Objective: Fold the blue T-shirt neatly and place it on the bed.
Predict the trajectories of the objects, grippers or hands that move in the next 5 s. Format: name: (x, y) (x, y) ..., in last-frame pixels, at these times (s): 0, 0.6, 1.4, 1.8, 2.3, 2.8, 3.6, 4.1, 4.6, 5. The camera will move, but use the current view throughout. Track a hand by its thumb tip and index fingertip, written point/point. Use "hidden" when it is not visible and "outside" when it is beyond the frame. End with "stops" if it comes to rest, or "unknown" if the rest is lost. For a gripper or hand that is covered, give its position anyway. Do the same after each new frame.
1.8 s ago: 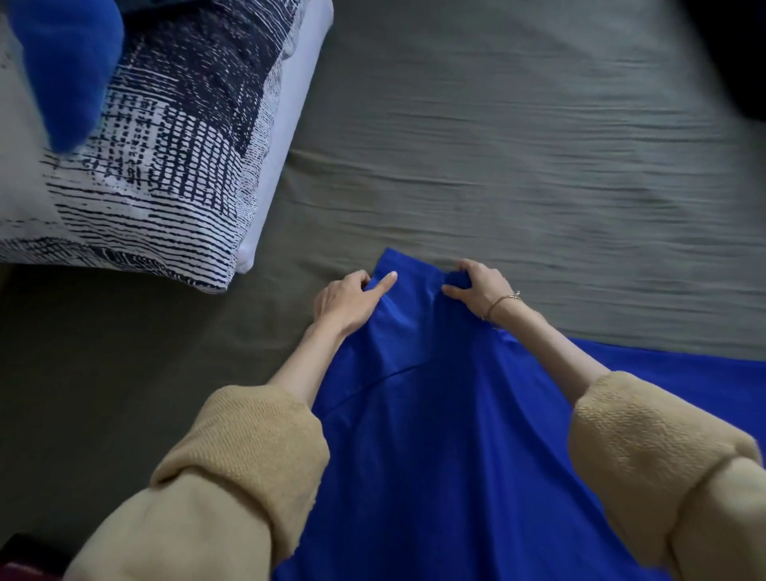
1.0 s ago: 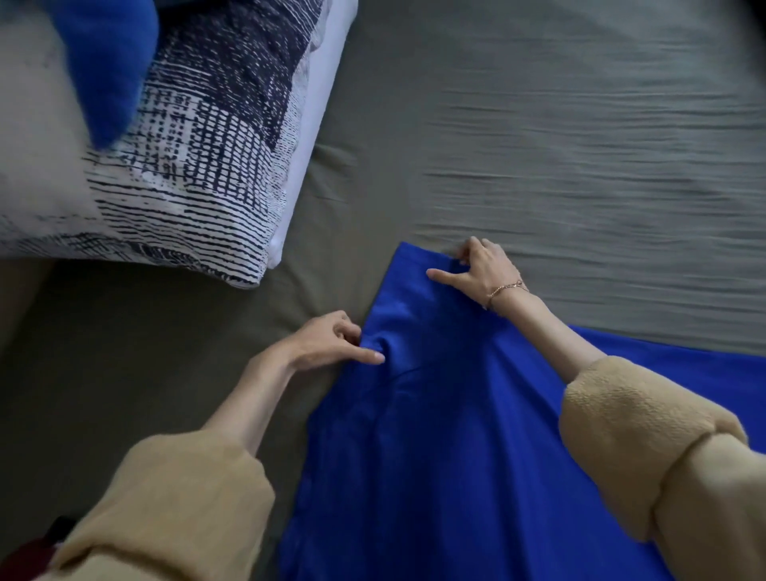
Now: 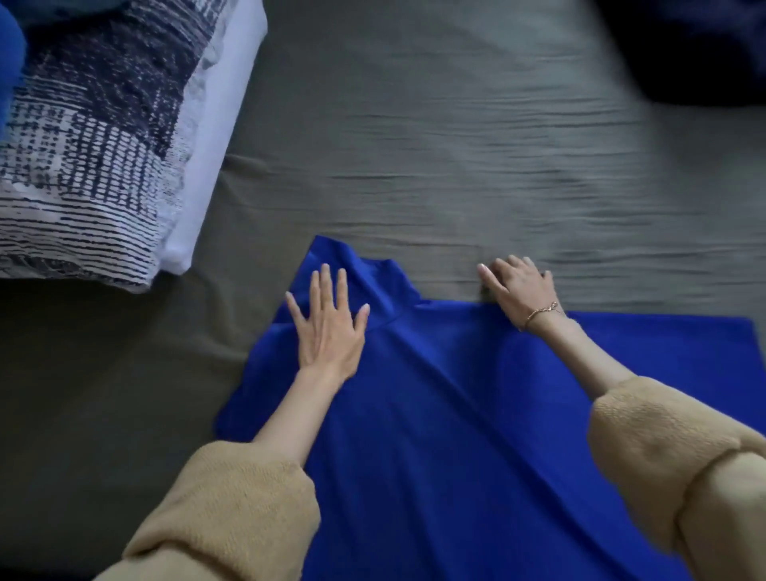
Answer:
blue T-shirt: (491, 461) (511, 458) (521, 468) (534, 487) (527, 534) outside (523, 543) (444, 448) (424, 443) (433, 452)
left hand: (363, 300)/(336, 266) (476, 299)/(453, 288) (563, 352)/(554, 310) (635, 446)/(602, 391) outside/(588, 550) outside (252, 453)/(227, 424) (258, 354)/(247, 328) (253, 358)/(245, 328) (245, 350)/(244, 324)
right hand: (480, 267)/(489, 281) (653, 303)/(662, 316) (741, 316)/(751, 313) (672, 413)/(665, 369) outside outside (418, 465)/(411, 422) (396, 268)/(409, 277) (411, 256)/(419, 259) (401, 284)/(406, 263)

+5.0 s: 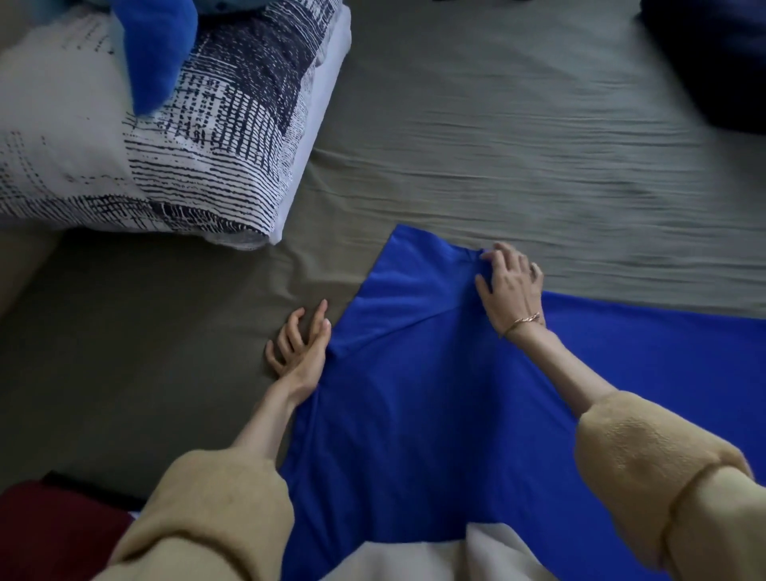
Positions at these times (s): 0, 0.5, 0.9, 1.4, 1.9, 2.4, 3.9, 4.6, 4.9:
blue T-shirt: (509, 437) (570, 477) (576, 494) (612, 553) outside (664, 560) (619, 469) (610, 493) (580, 454)
left hand: (326, 322)/(324, 299) (386, 391)/(362, 349) (478, 484)/(457, 430) outside outside outside (605, 547)/(605, 500) outside/(390, 559) (334, 507)/(345, 472)
right hand: (480, 272)/(484, 254) (532, 379)/(539, 338) (625, 462)/(639, 414) outside/(758, 568) outside outside outside outside (421, 451)/(421, 426)

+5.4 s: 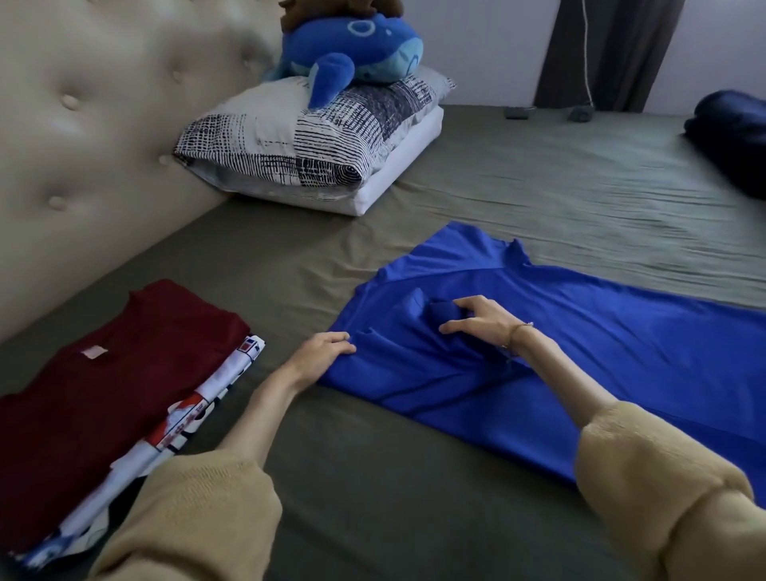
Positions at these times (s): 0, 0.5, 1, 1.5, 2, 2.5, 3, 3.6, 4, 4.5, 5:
blue T-shirt: (563, 365) (564, 358) (567, 365) (565, 373) (555, 371) (533, 376) (533, 376) (533, 376) (533, 376) (533, 376) (516, 484)
left hand: (359, 349)/(360, 342) (360, 345)/(352, 354) (360, 341)/(350, 361) (423, 344)/(416, 303) (498, 422)/(473, 352) (436, 427)/(475, 356) (426, 450)/(473, 381) outside/(485, 524) outside/(494, 574) (560, 525)/(569, 499) (551, 384)/(574, 353)
right hand: (436, 325)/(442, 326) (438, 302)/(443, 300) (415, 352)/(409, 348) (478, 394)/(449, 340) (560, 483)/(539, 397) outside outside outside outside outside outside

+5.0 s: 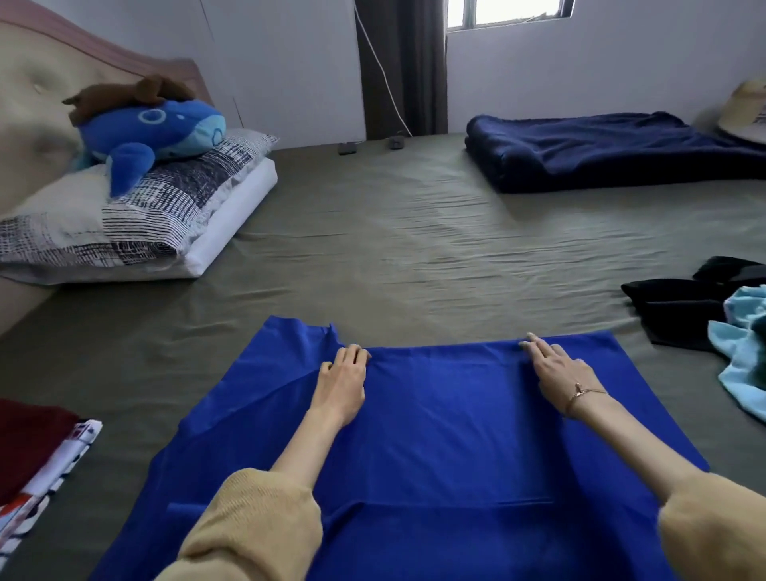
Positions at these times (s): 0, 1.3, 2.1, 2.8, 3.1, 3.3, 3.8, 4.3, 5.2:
blue T-shirt: (419, 461) (408, 445) (431, 443) (458, 441) (457, 447) (462, 445) (470, 446) (472, 443) (458, 449)
left hand: (349, 374)/(365, 346) (322, 477)/(312, 465) (293, 459)/(300, 441) (185, 489)/(200, 492) (155, 448)/(198, 478) (192, 456)/(201, 468) (197, 478)/(183, 488) (190, 479)/(178, 473) (210, 480)/(189, 486)
right hand: (552, 371)/(523, 332) (643, 463)/(636, 468) (514, 460)/(504, 457) (275, 428)/(290, 421) (224, 495)/(215, 484) (216, 541)/(195, 540) (249, 504)/(239, 500) (248, 451)/(289, 467) (314, 455)/(317, 473)

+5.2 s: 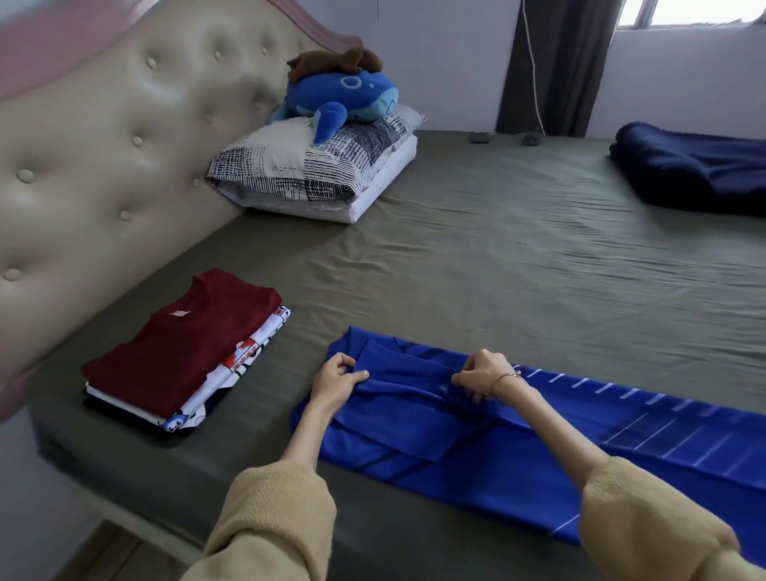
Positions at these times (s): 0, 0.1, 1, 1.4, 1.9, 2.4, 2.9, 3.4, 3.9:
blue T-shirt: (533, 443) (533, 444) (520, 441) (523, 439) (469, 433) (438, 412) (438, 419) (427, 422) (444, 420)
left hand: (370, 372)/(359, 370) (367, 374)/(357, 365) (599, 430)/(586, 398) (607, 423)/(597, 404) (425, 379)/(435, 381) (334, 354)/(358, 363) (334, 363)/(329, 379) (390, 379)/(392, 359) (460, 419)/(458, 379)
right hand: (458, 377)/(462, 390) (475, 381)/(475, 395) outside outside (516, 394)/(522, 379) (364, 360)/(386, 340) (376, 370)/(375, 354) (524, 402)/(553, 395) (550, 408)/(560, 419)

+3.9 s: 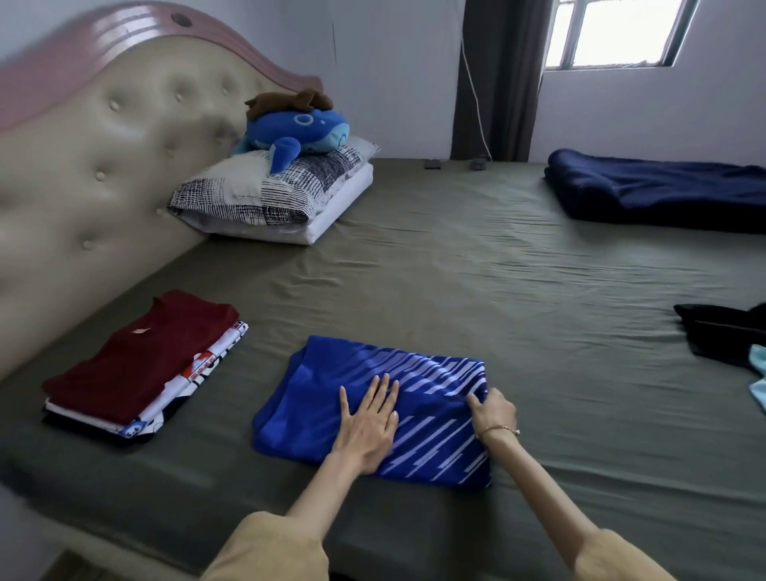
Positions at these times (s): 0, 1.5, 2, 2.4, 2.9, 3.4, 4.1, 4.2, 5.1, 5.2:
blue T-shirt: (383, 410) (423, 418) (426, 420) (425, 409) (435, 333) (435, 433) (389, 418) (365, 418) (139, 347) (142, 351)
left hand: (394, 406)/(394, 373) (362, 398)/(371, 393) (397, 381)/(382, 396) (391, 367)/(391, 375) (389, 349)/(399, 342) (360, 434)/(376, 438) (355, 410)/(352, 409) (321, 405)/(328, 407) (75, 357)/(72, 357) (89, 381)/(76, 386)
right hand: (472, 392)/(483, 402) (385, 387)/(401, 379) (468, 385)/(498, 385) (461, 350)/(461, 353) (487, 349)/(482, 337) (509, 452)/(493, 456) (419, 382)/(402, 392) (400, 383)/(382, 388) (171, 325)/(168, 330) (173, 331)/(175, 334)

